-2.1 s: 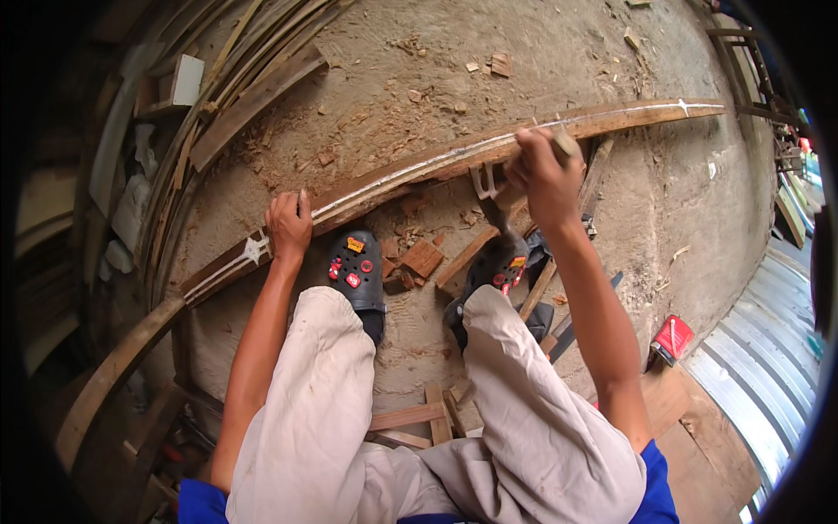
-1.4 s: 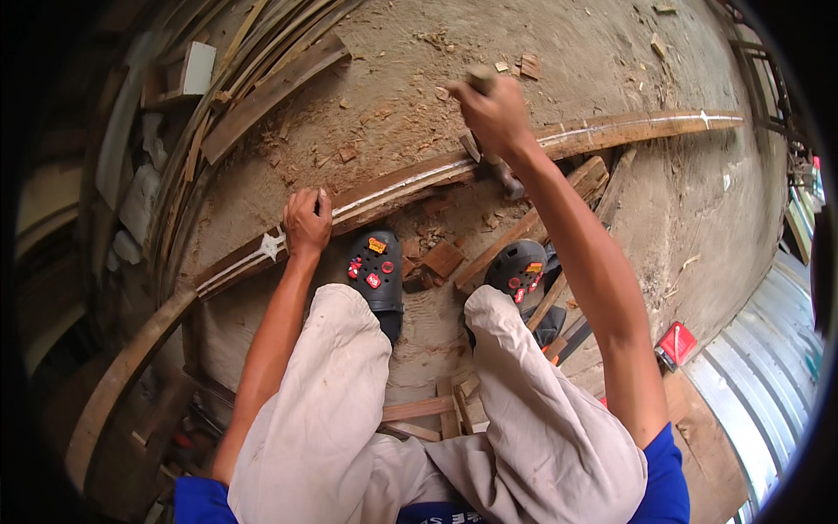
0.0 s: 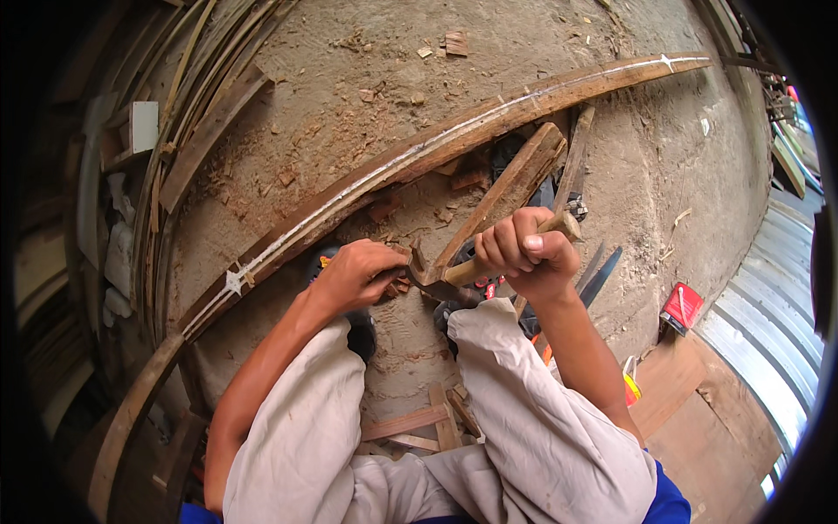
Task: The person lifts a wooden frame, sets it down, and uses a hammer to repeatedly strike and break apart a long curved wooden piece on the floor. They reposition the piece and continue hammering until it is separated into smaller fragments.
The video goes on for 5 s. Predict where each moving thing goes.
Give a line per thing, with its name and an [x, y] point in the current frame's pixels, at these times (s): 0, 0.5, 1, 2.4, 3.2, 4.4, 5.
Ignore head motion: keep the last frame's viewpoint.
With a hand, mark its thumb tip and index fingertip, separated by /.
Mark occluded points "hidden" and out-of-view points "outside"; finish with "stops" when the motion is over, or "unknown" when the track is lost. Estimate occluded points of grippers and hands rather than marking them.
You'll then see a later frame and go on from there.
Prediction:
claw hammer with wooden handle: [482, 263] [443, 306] [500, 250] [565, 123] [583, 90] [535, 101] [578, 97]
long curved wooden piece: [406, 159] [406, 159] [410, 156] [431, 156] [431, 155] [409, 162] [411, 161]
left hand: [394, 277]/[407, 263] [356, 286]/[368, 275] [366, 211]/[349, 167] [362, 217]/[350, 180] stops
right hand: [531, 242]/[540, 258] [458, 346]/[483, 341] [560, 203]/[542, 237] [616, 69]/[599, 86] [605, 34]/[606, 47] [495, 110]/[506, 107] [612, 58]/[606, 76]

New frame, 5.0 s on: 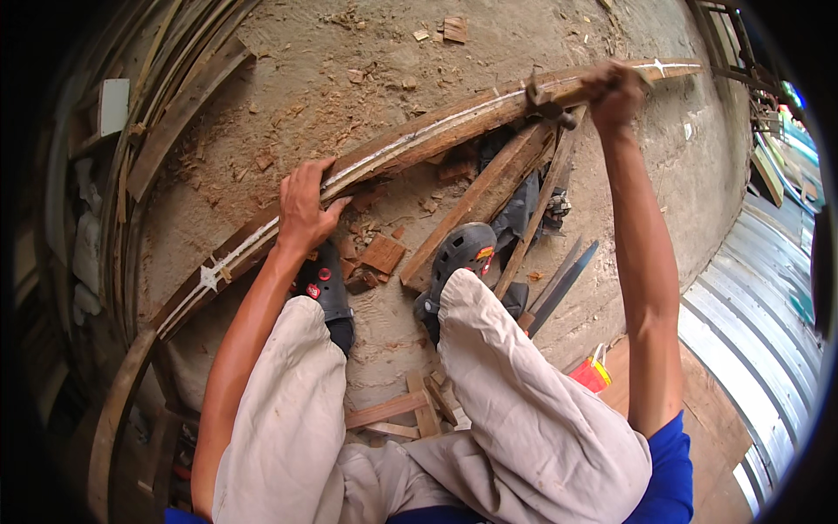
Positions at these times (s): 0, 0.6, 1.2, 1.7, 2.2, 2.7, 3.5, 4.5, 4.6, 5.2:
claw hammer with wooden handle: [576, 97] [575, 99] [535, 97] [591, 103] [517, 161] [424, 142] [446, 127] [419, 126] [419, 127] [404, 125]
long curved wooden piece: [398, 147] [400, 146] [394, 148] [399, 148] [387, 151] [367, 159] [362, 163] [361, 168] [362, 168] [350, 171]
right hand: [616, 64]/[608, 81] [565, 74]/[569, 89] [495, 97]/[506, 96] [648, 84]/[643, 99] [524, 121]/[533, 148] [382, 144]/[401, 145] [403, 122]/[433, 138] [386, 134]/[399, 138] [387, 139]/[401, 140] [372, 139]/[398, 147]

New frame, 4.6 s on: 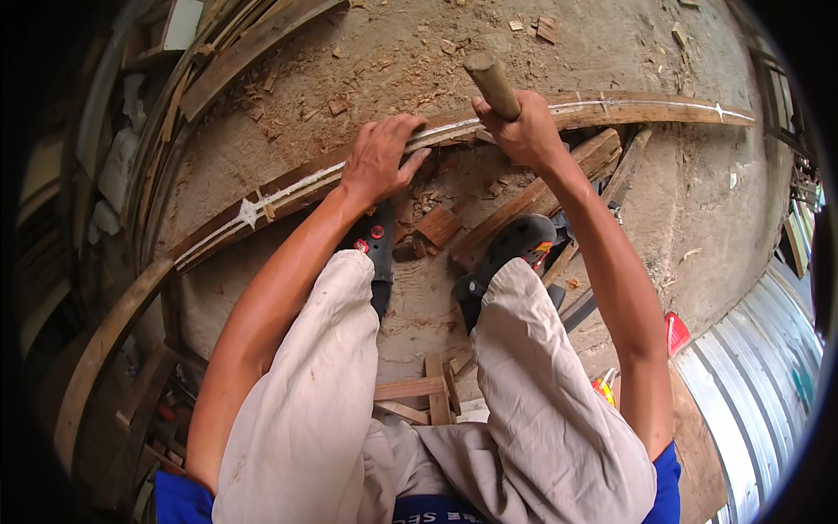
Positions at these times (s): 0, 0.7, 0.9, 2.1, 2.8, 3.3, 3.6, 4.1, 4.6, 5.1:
claw hammer with wooden handle: [507, 103] [495, 97] [453, 112] [571, 148] [572, 148] [610, 200] [611, 209] [624, 210] [585, 108] [568, 100]
long curved wooden piece: [437, 131] [425, 131] [420, 133] [410, 140] [408, 146] [460, 135] [482, 111] [478, 97] [466, 110] [449, 114]
left hand: [423, 153]/[421, 120] [403, 160]/[385, 120] [406, 158]/[386, 121] [411, 172]/[390, 123] [415, 163]/[390, 135] [407, 175]/[389, 131] [391, 154]/[375, 115] [322, 141]/[308, 116] [365, 157]/[368, 110] [372, 149]/[373, 112]
right hand: [476, 106]/[485, 112] [462, 102]/[483, 117] [440, 124]/[450, 122] [566, 109]/[571, 135] [566, 110]/[570, 136] [620, 166]/[605, 191] [618, 177]/[605, 201] [623, 174]/[614, 200] [559, 109]/[566, 101] [535, 78]/[548, 101]

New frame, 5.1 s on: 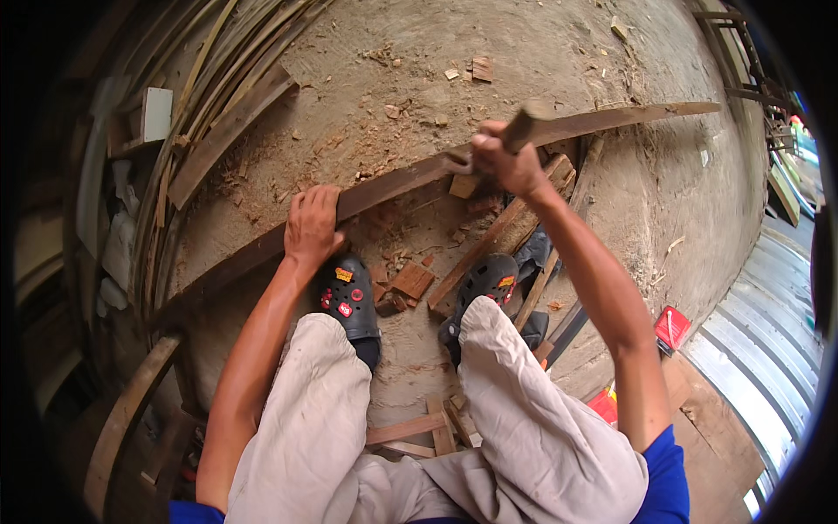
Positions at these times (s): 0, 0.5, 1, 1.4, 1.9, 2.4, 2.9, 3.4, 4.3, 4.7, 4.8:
claw hammer with wooden handle: [504, 147] [520, 171] [538, 122] [494, 140] [497, 151] [512, 131] [499, 159] [519, 133] [508, 136] [541, 127] [540, 126]
right hand: [469, 134]/[486, 152] [528, 127]/[521, 161] [503, 115]/[517, 130] [469, 142]/[491, 134] [477, 156]/[490, 145] [484, 131]/[499, 127] [481, 167]/[486, 152] [498, 127]/[508, 129] [480, 141]/[480, 132] [513, 119]/[525, 130] [510, 115]/[522, 129]

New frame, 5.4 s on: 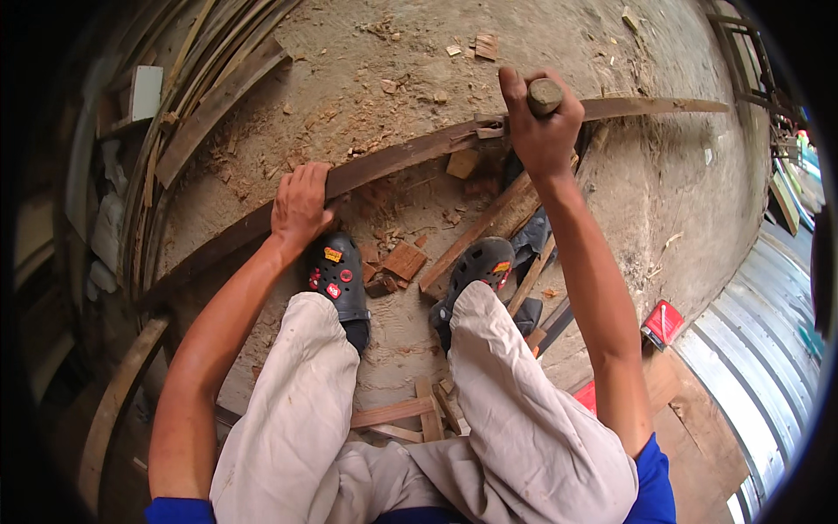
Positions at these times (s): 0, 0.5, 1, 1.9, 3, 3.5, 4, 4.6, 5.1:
claw hammer with wooden handle: [537, 111] [554, 110] [540, 117] [561, 128] [561, 128] [561, 128] [561, 128] [651, 70] [699, 73]
long curved wooden piece: [403, 155] [397, 157] [421, 146] [429, 145] [429, 142] [432, 145] [473, 132] [491, 129] [458, 137]
left hand: [339, 198]/[328, 167] [335, 201]/[327, 167] [349, 192]/[328, 155] [409, 171]/[388, 140] [409, 171]/[397, 139] stops
right hand: [501, 72]/[511, 96] [543, 70]/[548, 92] [516, 96]/[534, 98] [528, 69]/[539, 113] [381, 130]/[379, 75] [496, 168]/[492, 89] [625, 166]/[631, 185] [585, 65]/[596, 40] [657, 59]/[639, 59]

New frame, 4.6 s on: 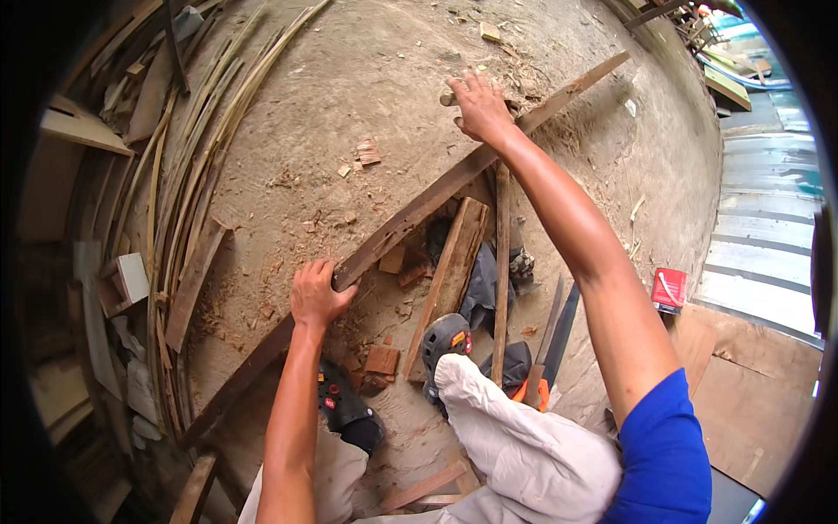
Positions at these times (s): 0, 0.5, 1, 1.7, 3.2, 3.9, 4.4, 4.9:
claw hammer with wooden handle: [477, 101] [444, 111] [347, 266] [353, 250] [346, 254] [356, 269] [326, 300] [340, 295]
long curved wooden piece: [406, 220] [382, 241] [363, 255] [362, 252] [362, 249] [349, 263] [341, 277] [345, 271]
left hand: [352, 288]/[335, 264] [354, 286]/[335, 267] [291, 276]/[298, 267] [302, 268]/[306, 268] [302, 268]/[305, 267] [223, 333]/[222, 326] [224, 336]/[224, 330] [222, 340]/[222, 334]
right hand: [460, 113]/[457, 84] [500, 72]/[491, 81] [381, 155]/[381, 191] [399, 154]/[396, 177] [317, 217]/[335, 236] [377, 191]/[390, 216] [329, 231]/[346, 242] [329, 240]/[349, 251]

